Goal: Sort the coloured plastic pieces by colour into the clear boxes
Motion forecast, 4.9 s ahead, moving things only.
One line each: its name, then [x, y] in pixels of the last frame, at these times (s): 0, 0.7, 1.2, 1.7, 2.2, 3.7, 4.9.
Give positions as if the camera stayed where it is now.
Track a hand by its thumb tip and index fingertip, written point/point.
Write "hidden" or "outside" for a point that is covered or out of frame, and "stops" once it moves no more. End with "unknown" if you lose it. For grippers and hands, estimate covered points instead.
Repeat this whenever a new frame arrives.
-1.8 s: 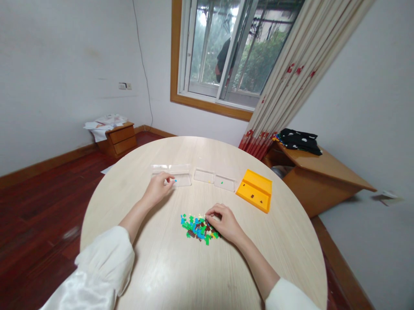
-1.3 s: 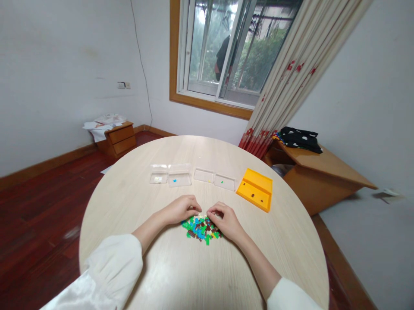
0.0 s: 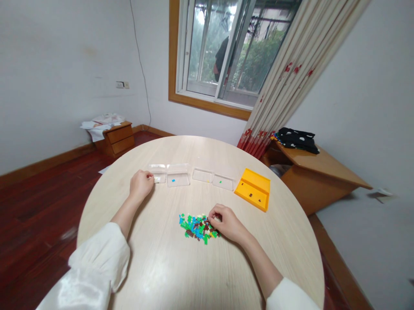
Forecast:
small brown plastic piece: [209, 218] [242, 193] [257, 197] [258, 198] stops
small white plastic piece: hidden hidden hidden hidden hidden [200, 209] [189, 195]
left hand: [152, 177]/[153, 178] [164, 173]/[163, 178] [186, 190]/[183, 195] [191, 213]/[194, 215] [186, 215]/[188, 220] [198, 207]/[203, 208] [187, 194]/[190, 196]
right hand: [211, 218]/[209, 222] [243, 194]/[241, 197] [258, 195]/[257, 196] [253, 194]/[251, 194] [230, 197]/[226, 198] [217, 218]/[214, 221] [213, 222]/[209, 223]

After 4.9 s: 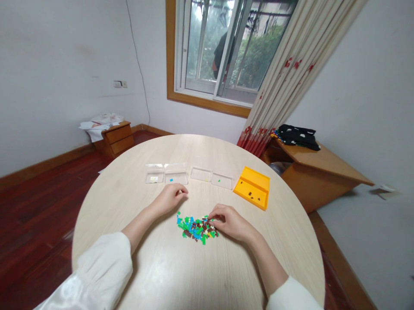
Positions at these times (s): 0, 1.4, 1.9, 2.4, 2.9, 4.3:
small brown plastic piece: [209, 220] [255, 190] [258, 193] hidden hidden hidden
left hand: [185, 193]/[187, 196] [185, 191]/[178, 199] [191, 211]/[195, 215] [185, 216]/[189, 220] [184, 218]/[187, 223] [196, 212]/[200, 213]
right hand: [211, 222]/[207, 223] [256, 190]/[254, 193] [260, 194]/[257, 193] [257, 192]/[253, 193] [250, 192]/[247, 192] [209, 210]/[205, 213]

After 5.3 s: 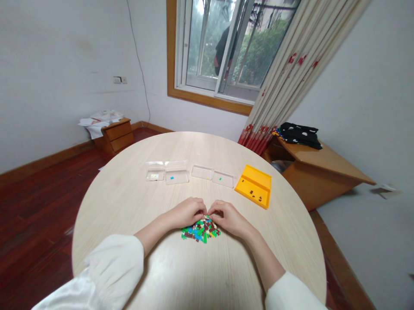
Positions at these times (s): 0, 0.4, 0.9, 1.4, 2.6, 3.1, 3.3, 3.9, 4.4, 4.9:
small white plastic piece: [206, 215] [196, 205] [155, 173] [151, 174] hidden hidden hidden hidden hidden hidden
small green plastic piece: hidden [209, 216] [208, 215] [208, 213] [229, 179] hidden hidden hidden [227, 181] [227, 181]
left hand: [204, 216]/[206, 218] [196, 205]/[196, 206] [155, 173]/[156, 173] [149, 173]/[150, 173] [184, 204]/[186, 208] [183, 212]/[185, 213] [183, 211]/[184, 212] [183, 212]/[182, 213] [177, 215]/[175, 211] [173, 214]/[174, 214]
right hand: [211, 217]/[206, 218] [212, 216]/[208, 218] [211, 214]/[208, 218] [211, 211]/[209, 216] [231, 178]/[229, 178] [231, 179]/[229, 177] [232, 179]/[229, 177] [224, 182]/[221, 180] [185, 213]/[184, 211] [185, 212]/[183, 213]

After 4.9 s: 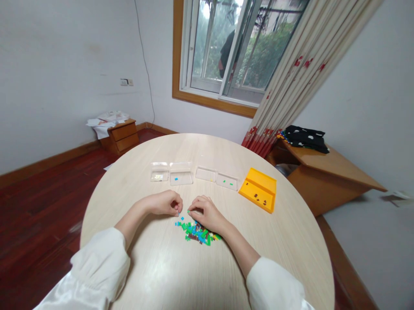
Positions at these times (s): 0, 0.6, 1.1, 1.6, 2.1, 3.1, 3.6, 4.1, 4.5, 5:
small blue plastic piece: [179, 213] [187, 197] [176, 179] stops
small green plastic piece: [189, 211] [235, 182] [231, 183] [227, 184] stops
small blue plastic piece: [182, 219] [182, 219] [182, 219] [182, 219] [182, 208] [181, 190] [173, 177] stops
small green plastic piece: hidden [193, 214] [193, 214] [193, 214] [193, 214] [198, 211] [200, 211] [229, 181] [232, 180] hidden
left hand: [177, 215]/[178, 215] [184, 195]/[185, 197] [174, 178]/[175, 180] [185, 188]/[186, 187] [192, 214]/[194, 215] [181, 191]/[182, 192] [174, 176]/[175, 175] [182, 186]/[182, 188] [189, 211]/[190, 214] [179, 230]/[178, 224]
right hand: [189, 213]/[187, 214] [236, 182]/[234, 182] [228, 185]/[225, 185] [216, 196]/[212, 196] [214, 202]/[211, 201] [200, 213]/[195, 213] [201, 212]/[201, 213] [229, 183]/[227, 183] [233, 181]/[232, 178] [230, 182]/[227, 180]

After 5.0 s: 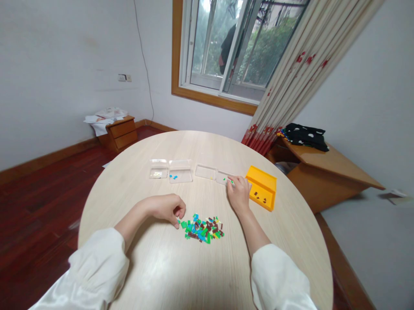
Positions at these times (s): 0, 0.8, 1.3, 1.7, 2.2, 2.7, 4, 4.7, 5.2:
small blue plastic piece: [179, 222] [175, 205] [179, 197] [173, 175] hidden hidden hidden hidden hidden
small green plastic piece: hidden [190, 217] [192, 216] [192, 216] [193, 212] [193, 213] [237, 179] hidden hidden
small blue plastic piece: hidden [179, 215] [179, 215] [179, 215] [179, 215] [179, 215] [180, 213] [182, 205] [174, 175]
left hand: [179, 229]/[178, 222] [175, 211]/[176, 208] [177, 197]/[178, 200] [172, 176]/[174, 177] [167, 169]/[170, 168] [174, 173]/[176, 175] [180, 211]/[183, 211] [181, 205]/[182, 208] [173, 174]/[174, 175]
right hand: [230, 180]/[227, 178] [191, 220]/[188, 219] [195, 215]/[191, 219] [194, 216]/[193, 219] [195, 213]/[194, 217] [194, 213]/[193, 216] [241, 180]/[236, 177] [237, 181]/[232, 179] [228, 182]/[223, 180]

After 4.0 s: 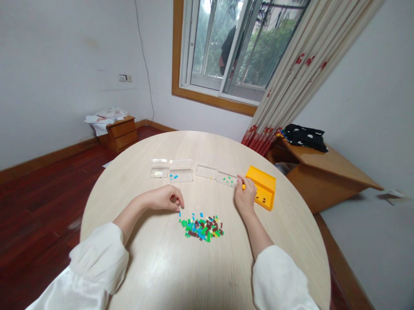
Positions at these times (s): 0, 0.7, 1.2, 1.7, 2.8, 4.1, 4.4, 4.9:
small blue plastic piece: [180, 212] [182, 204] [174, 174] hidden hidden hidden hidden hidden
small blue plastic piece: [201, 214] [201, 214] [201, 214] [201, 214] [202, 216] [203, 207] stops
left hand: [180, 210]/[183, 210] [181, 204]/[182, 207] [173, 173]/[175, 175] [174, 173]/[174, 162] [178, 176]/[178, 173] [179, 178]/[179, 177] stops
right hand: [240, 179]/[236, 177] [237, 180]/[232, 178] [227, 182]/[223, 180] [210, 194]/[208, 193] [201, 218]/[200, 216] [202, 211]/[204, 209] stops

